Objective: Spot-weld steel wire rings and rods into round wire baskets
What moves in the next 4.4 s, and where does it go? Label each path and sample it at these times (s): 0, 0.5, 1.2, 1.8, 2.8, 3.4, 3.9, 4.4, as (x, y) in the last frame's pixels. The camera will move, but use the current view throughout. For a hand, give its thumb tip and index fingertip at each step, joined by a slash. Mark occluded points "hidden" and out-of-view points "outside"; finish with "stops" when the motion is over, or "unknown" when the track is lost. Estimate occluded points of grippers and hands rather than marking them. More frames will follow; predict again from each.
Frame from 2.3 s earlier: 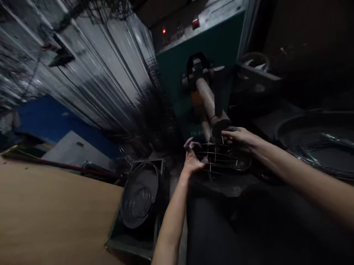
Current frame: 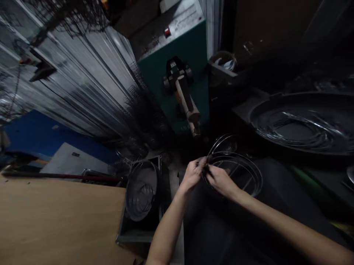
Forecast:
round wire basket with arched handle: (231, 169) (235, 190) (257, 241) (259, 242) (239, 201) (235, 196) (233, 196) (229, 194)
left hand: (203, 161)/(208, 162) (196, 166)/(197, 174) (210, 178)/(211, 174) (211, 173)/(214, 166) (194, 143)/(196, 143) (193, 141)/(195, 140) (191, 141)/(193, 140) (192, 140)/(191, 142)
right hand: (203, 174)/(201, 175) (257, 158)/(240, 147) (258, 184)/(250, 173) (235, 171)/(222, 160) (216, 141)/(209, 138) (214, 138)/(207, 135) (211, 137)/(207, 135) (205, 136)/(207, 137)

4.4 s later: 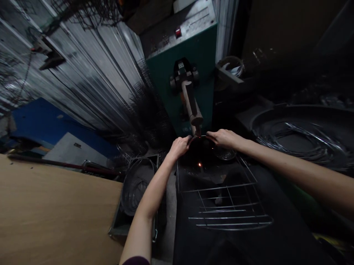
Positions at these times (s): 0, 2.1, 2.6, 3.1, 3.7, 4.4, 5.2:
round wire basket with arched handle: (224, 195) (211, 169) (211, 163) (192, 155) (190, 153) stops
left hand: (193, 140)/(192, 141) (184, 164)/(187, 168) (185, 161)/(190, 162) (175, 155)/(179, 157) (172, 157)/(177, 160) (173, 152)/(178, 158) (170, 150)/(175, 151)
right hand: (207, 138)/(208, 138) (290, 163)/(280, 157) unknown

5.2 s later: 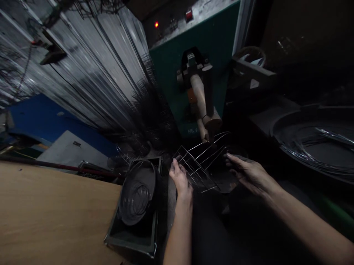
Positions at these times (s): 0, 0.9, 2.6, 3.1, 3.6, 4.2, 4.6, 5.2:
round wire basket with arched handle: (197, 160) (196, 160) (205, 167) (197, 169) (200, 165) stops
left hand: (175, 157)/(179, 157) (173, 155)/(178, 155) (181, 166)/(185, 168) (175, 167)/(179, 175) (174, 164)/(180, 165) (172, 163)/(177, 165) (172, 163)/(177, 163) (174, 159)/(179, 159)
right hand: (226, 155)/(228, 155) (227, 169)/(230, 172) unknown

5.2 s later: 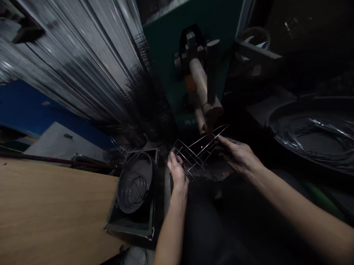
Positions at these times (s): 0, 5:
left hand: (171, 150)/(176, 150) (280, 146)/(295, 149)
right hand: (217, 137)/(217, 138) (279, 154)/(281, 167)

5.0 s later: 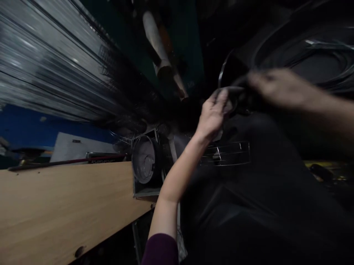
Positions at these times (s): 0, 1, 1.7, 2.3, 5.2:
round wire basket: (224, 154) (201, 136) (190, 115) (186, 106) (190, 111)
curved steel wire: (223, 72) (195, 100) (186, 93) (179, 97) hidden
left hand: (233, 86)/(247, 84) (201, 137)/(179, 123) (189, 119)/(173, 115) (184, 110)/(168, 105) (178, 138)/(166, 132)
right hand: (237, 94)/(239, 106) (187, 102)/(195, 104) (176, 89)/(182, 87) (173, 84)/(181, 81) (309, 76)/(310, 72)

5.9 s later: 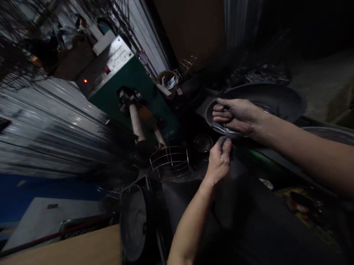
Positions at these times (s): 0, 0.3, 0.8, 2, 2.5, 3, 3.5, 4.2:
round wire basket: (170, 162) (170, 162) (169, 164) (170, 163) (179, 171) (206, 196) (211, 203) (208, 206)
curved steel wire: (224, 127) (192, 133) hidden (160, 153) (171, 146) (182, 143) (183, 165) (181, 167)
left hand: (229, 138)/(229, 137) (200, 133)/(206, 135) (162, 172)/(145, 153) (156, 165)/(140, 157) (170, 178)/(159, 169) (200, 214)/(187, 195) (183, 175)/(192, 172) (178, 174)/(184, 177)
right hand: (217, 98)/(219, 103) (207, 159)/(212, 160) unknown

